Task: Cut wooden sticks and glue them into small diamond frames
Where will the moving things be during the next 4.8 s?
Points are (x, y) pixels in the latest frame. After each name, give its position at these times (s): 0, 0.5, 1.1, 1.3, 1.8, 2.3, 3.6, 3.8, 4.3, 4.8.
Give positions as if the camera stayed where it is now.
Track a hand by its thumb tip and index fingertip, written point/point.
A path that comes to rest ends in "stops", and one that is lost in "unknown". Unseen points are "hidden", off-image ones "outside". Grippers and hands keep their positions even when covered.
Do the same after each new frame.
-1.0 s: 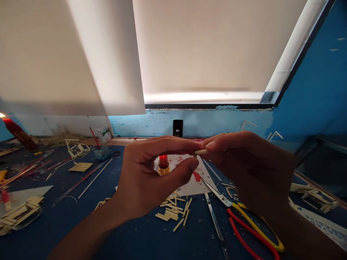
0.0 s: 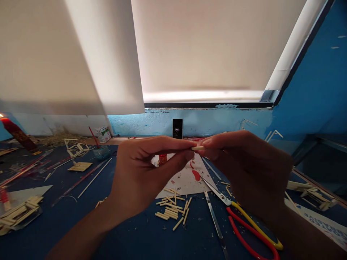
three-stick wooden frame: (198, 149) (197, 150) (196, 150) (198, 150) (209, 144) (213, 148) (217, 148) stops
left hand: (193, 153)/(198, 144) (193, 153)/(201, 146) (187, 151)/(202, 146) (191, 155)/(199, 146) (197, 146)/(202, 145) (200, 150)/(207, 154) (201, 152)/(202, 146) (202, 151)/(202, 145) (204, 154)/(205, 147) (205, 153)/(211, 147)
right hand: (205, 150)/(204, 148) (203, 150)/(200, 151) (202, 153)/(202, 152) (202, 153)/(202, 151) (207, 151)/(203, 143) (202, 155)/(196, 159) (207, 149)/(203, 157) (207, 150)/(201, 160) (201, 150)/(199, 156) (204, 153)/(204, 159)

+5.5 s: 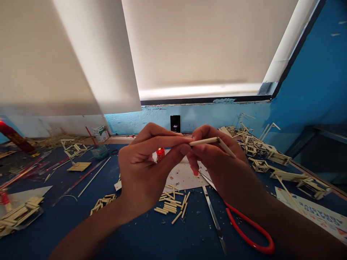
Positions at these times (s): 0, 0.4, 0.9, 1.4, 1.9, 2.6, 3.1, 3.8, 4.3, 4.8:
three-stick wooden frame: (206, 142) (197, 133) (162, 111) (168, 120) (172, 124) (164, 127) (154, 126) (159, 134) (164, 138) (185, 142)
left hand: (190, 144)/(195, 138) (182, 138)/(185, 132) (152, 121)/(156, 120) (157, 126)/(158, 121) (162, 130)/(162, 127) (157, 128)/(157, 128) (149, 129)/(149, 131) (148, 135)/(151, 132) (153, 138)/(155, 135) (171, 143)/(176, 137)
right hand: (190, 141)/(194, 146) (191, 141)/(190, 143) (196, 139)/(192, 136) (198, 138)/(197, 137) (200, 134)/(198, 137) (182, 135)/(183, 142) (176, 139)/(179, 142) (193, 155)/(198, 147) (208, 148)/(209, 155) (197, 139)/(188, 146)

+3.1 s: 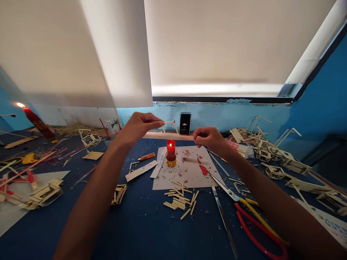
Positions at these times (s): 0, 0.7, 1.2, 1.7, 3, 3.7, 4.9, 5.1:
three-stick wooden frame: (170, 122) (183, 129) (188, 133) (212, 139) (249, 141) (242, 139) (235, 140) (248, 128)
left hand: (165, 124)/(164, 126) (172, 129)/(176, 126) (177, 133)/(181, 129) (196, 139)/(206, 133) (215, 141)/(238, 132) (212, 140)/(226, 134) (188, 121)/(191, 127) (162, 103)/(165, 115)
right hand: (190, 137)/(192, 140) (216, 153)/(226, 145) (233, 147)/(237, 154) (224, 137)/(213, 144) (227, 141)/(220, 169) (223, 146)/(215, 167) (217, 141)/(215, 161) (227, 131)/(224, 154)

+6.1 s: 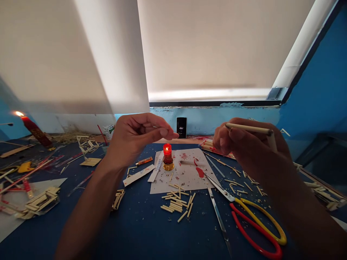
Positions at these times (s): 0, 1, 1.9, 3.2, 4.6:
three-stick wooden frame: (249, 129) (252, 132) (250, 136) (223, 164) (193, 154)
left hand: (170, 131)/(170, 128) (170, 128)/(170, 130) (162, 117)/(169, 124) (150, 127)/(150, 126) (189, 153)/(193, 152)
right hand: (227, 129)/(225, 151) (228, 132)/(224, 154) (227, 137)/(224, 156) (209, 157)/(208, 165) (227, 138)/(217, 147)

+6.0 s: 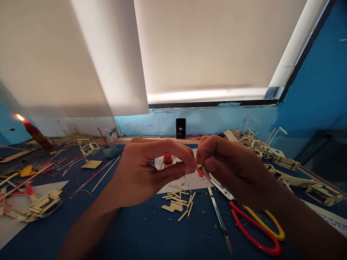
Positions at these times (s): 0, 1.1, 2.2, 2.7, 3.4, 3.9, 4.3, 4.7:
three-stick wooden frame: (202, 169) (188, 152) (195, 148) (197, 150) (201, 152) (200, 153) (198, 154) (171, 131)
left hand: (195, 166)/(198, 171) (184, 155)/(188, 148) (194, 150)/(196, 144) (195, 152)/(197, 145) (201, 163)/(204, 148) (201, 158)/(202, 152) (193, 159)/(199, 158) (171, 130)/(170, 127)
right hand: (202, 164)/(203, 171) (218, 122)/(220, 132) (202, 147)/(200, 150) (204, 151)/(203, 156) (205, 156)/(200, 151) (204, 158)/(204, 161) (199, 161)/(204, 170) (211, 153)/(215, 164)

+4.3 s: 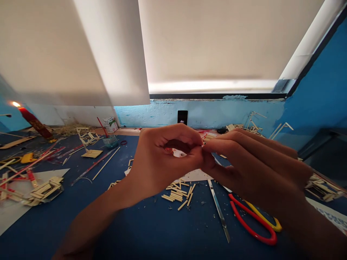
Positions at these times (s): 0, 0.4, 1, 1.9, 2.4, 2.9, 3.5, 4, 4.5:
three-stick wooden frame: (203, 144) (175, 118) (190, 134) (200, 151) (200, 152) (199, 163) (192, 148) (211, 138) (195, 134)
left hand: (198, 150)/(205, 149) (176, 118)/(176, 114) (190, 129)/(194, 126) (199, 149)/(203, 148) (192, 153)/(198, 160) (190, 153)/(201, 162) (191, 136)/(203, 133) (198, 142)/(199, 138) (201, 145)/(204, 139)
right hand: (205, 153)/(210, 162) (219, 145)/(223, 155) (227, 131)/(221, 139) (200, 144)/(211, 149) (199, 149)/(207, 152) (204, 157)/(211, 156) (204, 157)/(209, 148) (214, 139)/(206, 140) (203, 147)/(206, 142)

